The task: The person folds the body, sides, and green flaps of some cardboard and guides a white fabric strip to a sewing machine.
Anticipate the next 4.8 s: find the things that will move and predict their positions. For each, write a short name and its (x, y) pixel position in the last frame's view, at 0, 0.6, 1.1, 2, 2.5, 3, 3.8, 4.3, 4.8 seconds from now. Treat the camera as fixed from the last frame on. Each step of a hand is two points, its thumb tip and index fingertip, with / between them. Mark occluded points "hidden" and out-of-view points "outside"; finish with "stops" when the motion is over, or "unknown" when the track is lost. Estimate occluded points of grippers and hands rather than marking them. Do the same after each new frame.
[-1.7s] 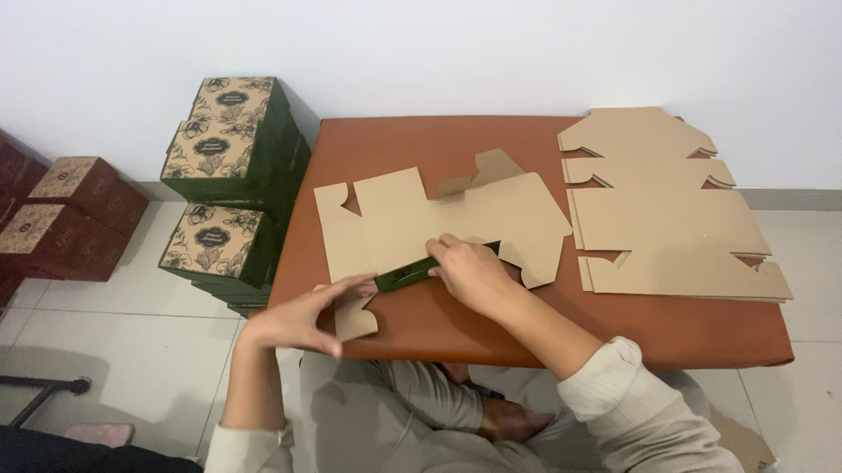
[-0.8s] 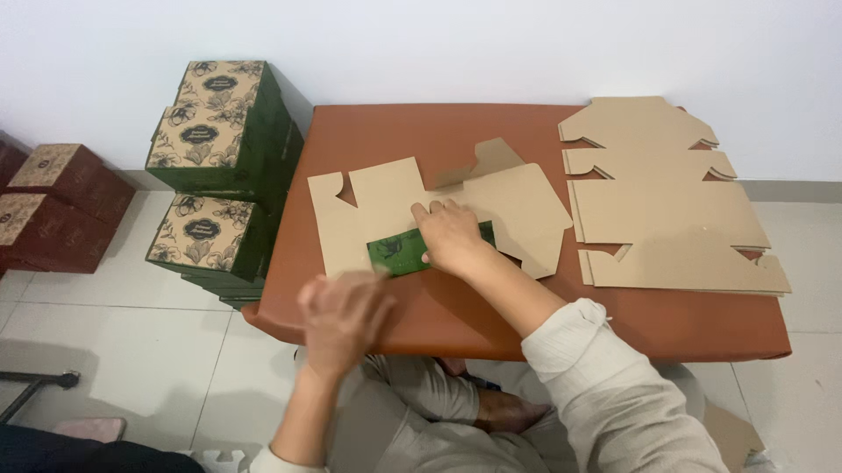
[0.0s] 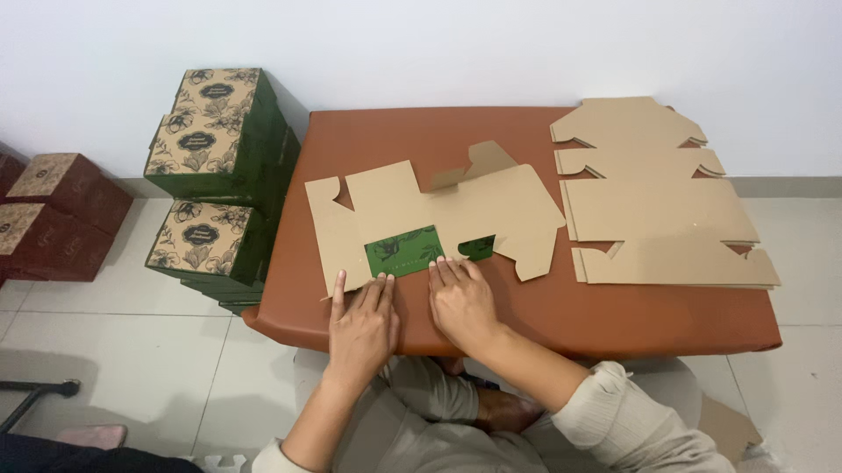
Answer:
kraft and green cardboard box blank: (432, 218) (430, 224) (431, 225) (438, 230) (461, 232) (459, 243) (459, 239) (454, 234) (456, 223)
left hand: (390, 308)/(392, 280) (342, 303)/(351, 296) (349, 290)/(326, 296) (428, 334)/(424, 333) (412, 356)/(401, 293) (431, 359)/(419, 300) (413, 342)/(411, 291) (411, 216)/(389, 195) (412, 195)/(403, 184)
right hand: (431, 285)/(430, 269) (420, 280)/(396, 233) (390, 299)/(406, 298) (448, 321)/(446, 269) (519, 336)/(510, 333) (485, 356)/(487, 310) (519, 275)/(509, 281) (511, 210)/(512, 211) (512, 208)/(526, 200)

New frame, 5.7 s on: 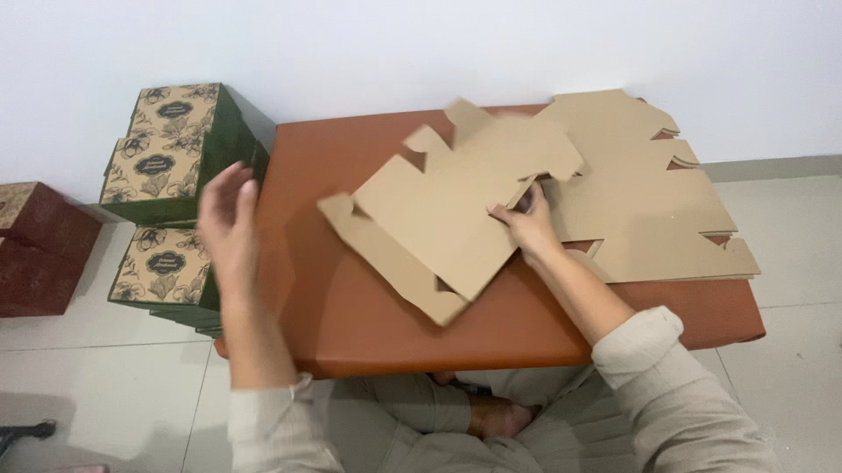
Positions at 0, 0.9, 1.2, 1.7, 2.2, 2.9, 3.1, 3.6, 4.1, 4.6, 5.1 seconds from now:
kraft and green cardboard box blank: (454, 204) (379, 242) (391, 243) (391, 243) (387, 243) (386, 243) (385, 245) (385, 243) (407, 254) (403, 238) (400, 238)
left hand: (251, 183)/(238, 166) (348, 298)/(369, 287) (339, 272)/(354, 275) (406, 351)/(407, 344) (417, 354)/(399, 363) (423, 344)/(403, 339) (399, 348)/(391, 321) (418, 390)/(381, 293) (349, 342)/(373, 325) (360, 281)/(339, 285) (362, 284)/(335, 268)
right hand: (489, 204)/(512, 180) (498, 295)/(521, 274) (490, 303)/(490, 304) (454, 335)/(464, 338) (457, 330)/(457, 333) (431, 334)/(435, 299) (465, 317)/(455, 292) (459, 372)/(431, 273) (471, 342)/(453, 318) (445, 264)/(470, 217) (444, 251)/(444, 188)

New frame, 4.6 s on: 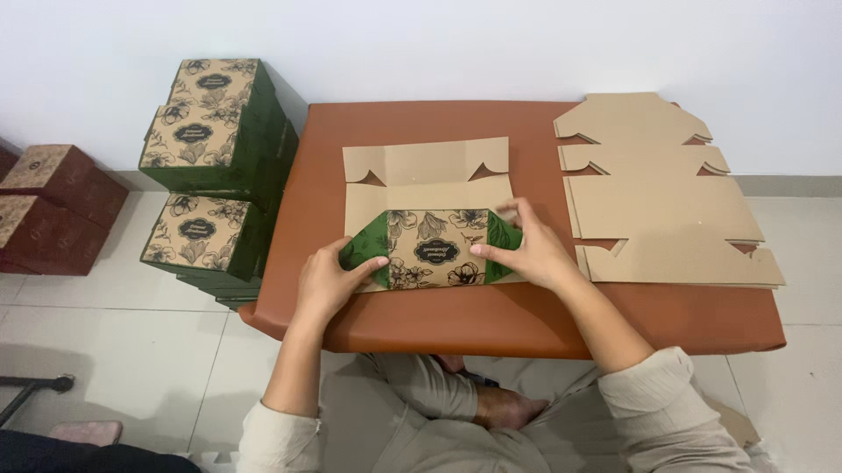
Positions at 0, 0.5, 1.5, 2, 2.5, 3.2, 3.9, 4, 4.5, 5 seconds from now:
kraft and green cardboard box blank: (432, 223) (429, 223) (428, 224) (430, 224) (442, 224) (445, 224) (445, 224) (444, 224) (446, 255) (449, 269)
left hand: (387, 262)/(366, 265) (388, 266)/(362, 249) (441, 280)/(444, 246) (419, 287)/(376, 230) (408, 282)/(390, 232) (408, 311)/(415, 281) (420, 324)/(416, 284) (420, 322)/(405, 272) (395, 326)/(408, 312) (405, 340)/(414, 335)
right hand: (472, 252)/(498, 208) (471, 238)/(476, 178) (463, 236)/(485, 209) (450, 217)/(449, 191) (441, 222)/(436, 218) (435, 273)/(427, 234) (449, 255)/(449, 198) (450, 256)/(442, 198) (503, 336)/(490, 345) (557, 311)/(522, 311)

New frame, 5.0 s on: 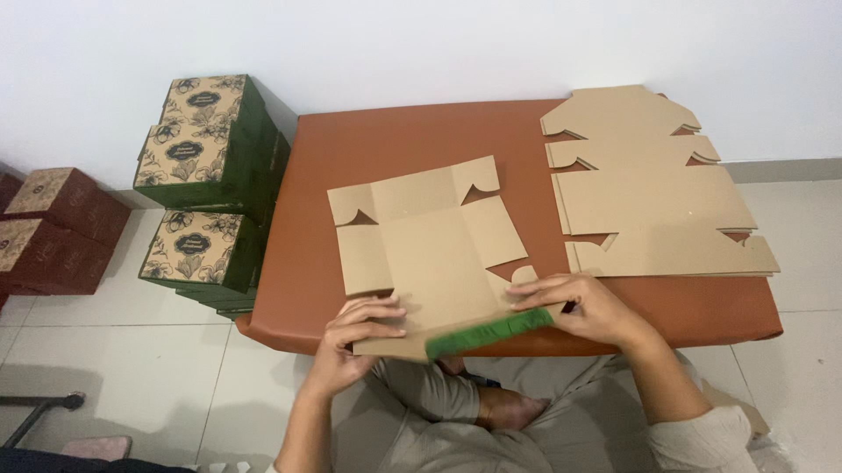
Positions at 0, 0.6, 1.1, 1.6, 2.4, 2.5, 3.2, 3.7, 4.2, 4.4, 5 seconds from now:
kraft and green cardboard box blank: (437, 269) (449, 266) (451, 283) (452, 282) (445, 287) (446, 295) (447, 288) (444, 244) (433, 249) stops
left hand: (395, 341)/(404, 336) (392, 319)/(408, 309) (401, 341)/(401, 324) (391, 318)/(400, 305) (387, 324)/(388, 305) (391, 326)/(393, 313) (382, 329)/(391, 314) (391, 280)/(376, 281) (435, 320)/(435, 283) (437, 322)/(433, 282) (429, 331)/(402, 285)
right hand: (547, 307)/(512, 308) (528, 353)/(499, 305) (529, 339)/(510, 324) (517, 340)/(498, 306) (526, 354)/(496, 296) (518, 369)/(480, 307) (491, 355)/(471, 315) (486, 269)/(513, 280) (474, 268)/(480, 243) (438, 310)/(434, 291) (501, 316)/(502, 278)

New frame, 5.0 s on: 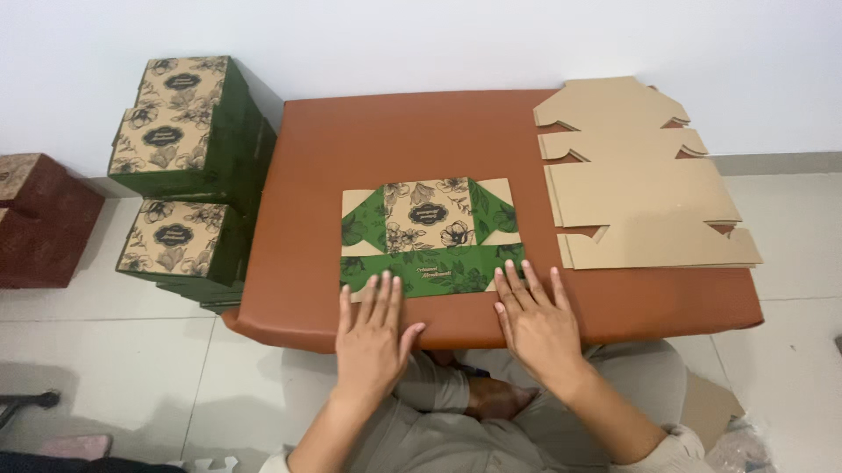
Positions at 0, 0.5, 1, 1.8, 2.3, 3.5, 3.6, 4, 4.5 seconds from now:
left hand: (425, 324)/(397, 278) (420, 322)/(395, 277) (395, 315)/(346, 282) (450, 308)/(463, 297) (478, 291)/(481, 269) (407, 322)/(421, 305) (378, 327)/(394, 310) (365, 333)/(363, 316) (361, 338)/(354, 307)
right hand: (496, 308)/(497, 270) (479, 197)/(489, 165) (475, 202)/(469, 177) (580, 225)/(556, 185) (513, 296)/(520, 266) (472, 326)/(459, 316) (488, 315)/(476, 306) (499, 329)/(503, 296) (501, 330)/(498, 297)

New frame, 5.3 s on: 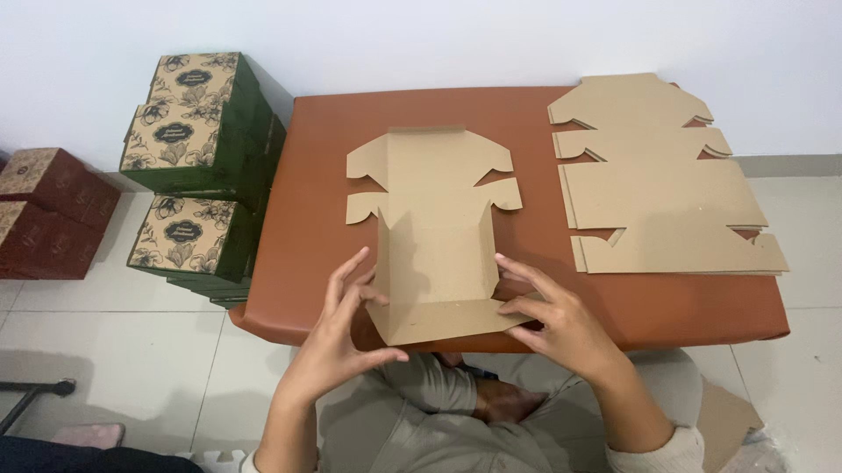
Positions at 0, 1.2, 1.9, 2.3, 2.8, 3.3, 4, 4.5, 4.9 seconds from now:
kraft and green cardboard box blank: (434, 230) (432, 218) (434, 208) (451, 194) (450, 194) (453, 190) (450, 194) (451, 194) (462, 194)
left hand: (407, 356)/(386, 309) (374, 281)/(356, 226) (392, 265)/(387, 230) (432, 275)/(422, 249) (430, 269)/(423, 268) (427, 261)/(417, 263) (423, 261)/(413, 269) (428, 264)/(421, 268) (426, 259)/(421, 252)
right hand: (508, 324)/(501, 319) (500, 289)/(487, 269) (488, 275)/(478, 283) (440, 270)/(438, 266) (457, 249)/(453, 249) (466, 245)/(449, 246) (459, 247)/(440, 250) stops

